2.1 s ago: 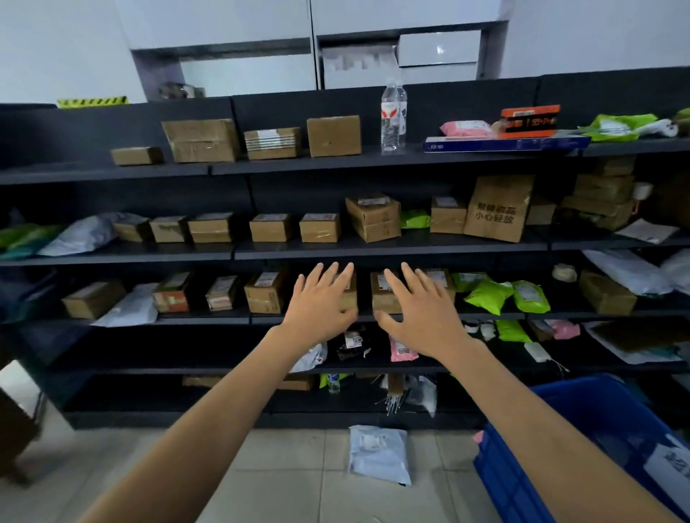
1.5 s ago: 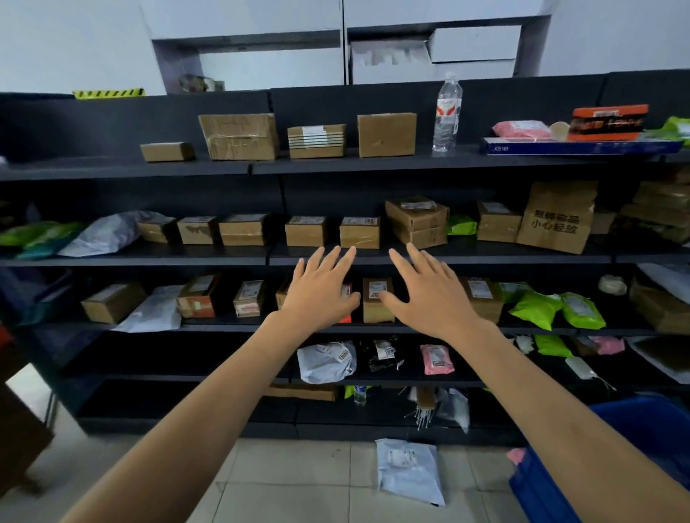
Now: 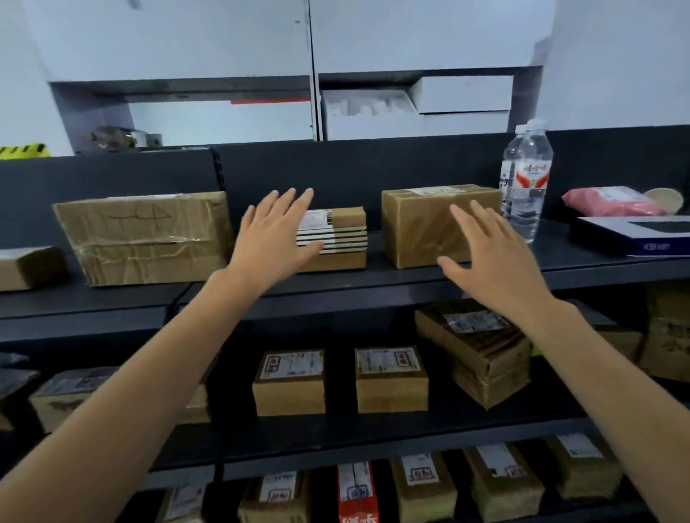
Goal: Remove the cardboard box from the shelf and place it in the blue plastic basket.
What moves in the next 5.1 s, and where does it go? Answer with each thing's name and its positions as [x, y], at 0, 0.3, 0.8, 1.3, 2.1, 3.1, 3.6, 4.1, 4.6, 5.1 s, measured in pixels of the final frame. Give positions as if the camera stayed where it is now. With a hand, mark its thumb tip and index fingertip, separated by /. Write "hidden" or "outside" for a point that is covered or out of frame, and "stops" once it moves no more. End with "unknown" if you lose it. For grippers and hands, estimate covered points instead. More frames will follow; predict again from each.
cardboard box with striped tape: [329, 238] [329, 238] [332, 233] [494, 199] outside outside outside outside outside outside
plain cardboard box with red-stamped label: [433, 224] [433, 224] [429, 216] [651, 218] hidden hidden outside outside outside outside
left hand: [321, 238]/[307, 184] [307, 237]/[282, 173] [321, 253]/[302, 202] [467, 232]/[455, 164] outside outside outside outside outside outside
right hand: [441, 256]/[457, 203] [459, 230]/[487, 163] [443, 234]/[457, 181] [646, 261]/outside unknown

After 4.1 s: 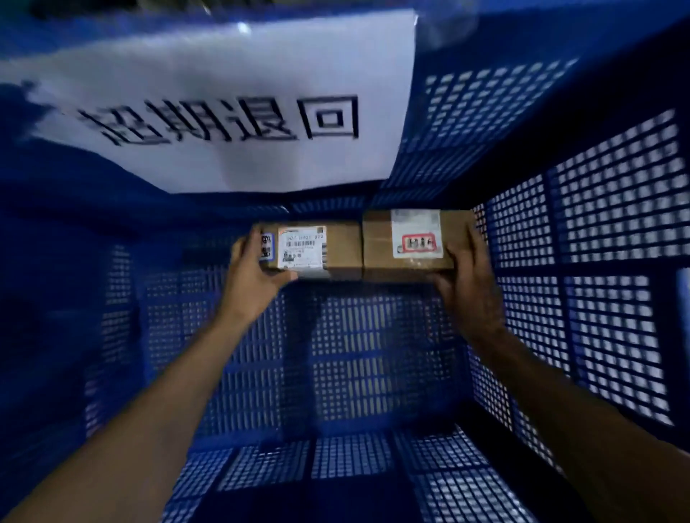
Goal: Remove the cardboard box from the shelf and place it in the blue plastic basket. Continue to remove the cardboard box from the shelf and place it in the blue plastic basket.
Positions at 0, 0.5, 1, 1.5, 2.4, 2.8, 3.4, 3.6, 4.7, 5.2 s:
cardboard box with striped tape: [310, 249] [339, 229] [342, 224] stops
plain cardboard box with red-stamped label: [417, 244] [419, 214] [420, 214] [427, 213] stops
left hand: [290, 278]/[258, 230] [329, 251]/[296, 219] [333, 247]/[301, 215] [343, 300]/[331, 229] unknown
right hand: [434, 276]/[450, 241] [442, 242]/[453, 217] [441, 253]/[453, 212] [423, 289]/[450, 231] unknown

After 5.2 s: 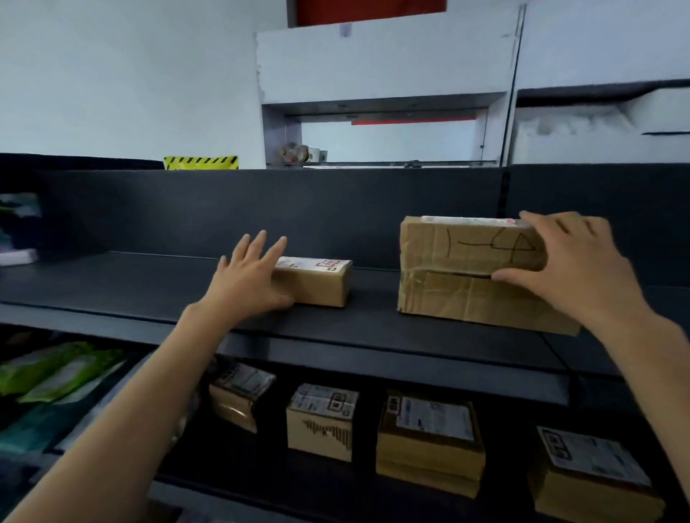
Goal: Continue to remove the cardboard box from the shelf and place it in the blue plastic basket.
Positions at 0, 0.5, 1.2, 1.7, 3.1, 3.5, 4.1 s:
small flat cardboard box: [309, 280] [332, 247] outside hidden hidden hidden outside
large worn cardboard box with handwriting: [485, 272] [500, 270] hidden hidden hidden hidden hidden
left hand: [291, 297]/[283, 234] [314, 273]/[312, 223] outside unknown
right hand: [493, 272]/[529, 208] [513, 285]/[549, 236] unknown

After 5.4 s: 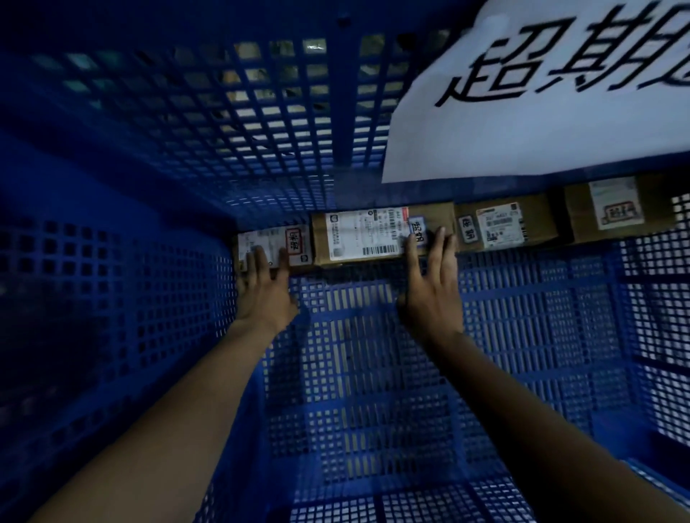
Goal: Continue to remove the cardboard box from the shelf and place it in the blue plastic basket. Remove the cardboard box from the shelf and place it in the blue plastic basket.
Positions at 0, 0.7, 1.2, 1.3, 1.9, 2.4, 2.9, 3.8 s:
left hand: [294, 293]/[278, 246] [667, 449]/[666, 204] unknown
right hand: [406, 294]/[419, 234] outside unknown

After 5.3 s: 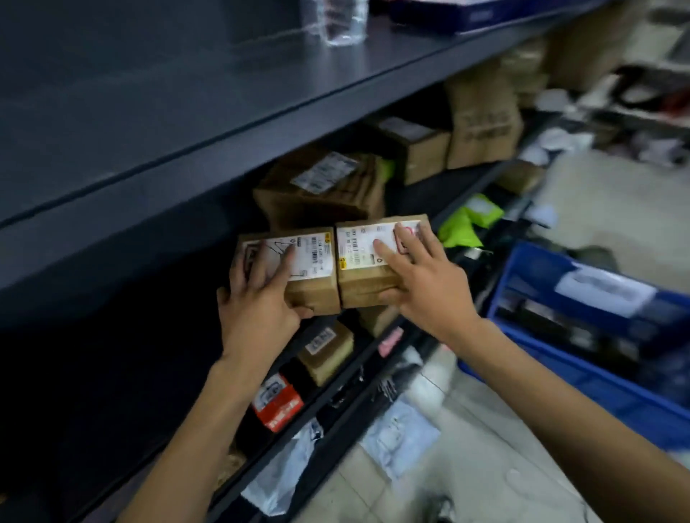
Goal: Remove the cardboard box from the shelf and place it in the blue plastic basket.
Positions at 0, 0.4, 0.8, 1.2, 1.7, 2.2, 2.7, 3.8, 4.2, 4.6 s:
small cardboard box with white and yellow label: [291, 270] [523, 282] [687, 308] [656, 290] [625, 290] [635, 302] [594, 354] [605, 353] [616, 344] [616, 344]
small cardboard box with white and yellow label: [383, 259] [635, 314] outside outside outside outside [633, 373] [637, 368] [649, 359] [649, 359]
left hand: [310, 318]/[290, 248] [527, 326]/[538, 266] outside [663, 318]/[673, 274] [638, 308]/[636, 276] [652, 318]/[645, 290] [602, 366]/[600, 346] [611, 365]/[613, 349] [632, 331]/[633, 312] [664, 282]/[659, 256]
right hand: [383, 303]/[381, 246] [629, 362]/[652, 300] outside outside outside outside [634, 385]/[634, 367] [617, 382]/[627, 363] [637, 342]/[648, 329] [670, 285]/[681, 268]

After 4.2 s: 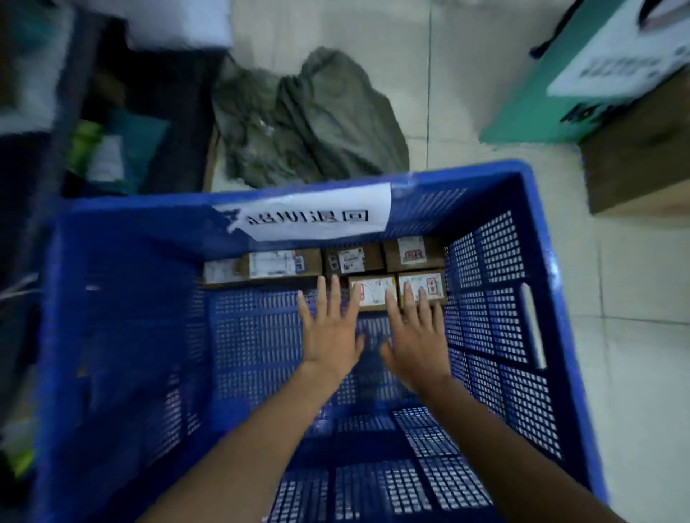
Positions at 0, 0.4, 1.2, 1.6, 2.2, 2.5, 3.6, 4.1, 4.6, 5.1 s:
left hand: [365, 329]/[354, 278] [238, 517]/[145, 363] unknown
right hand: [383, 342]/[394, 292] outside/[286, 368] unknown

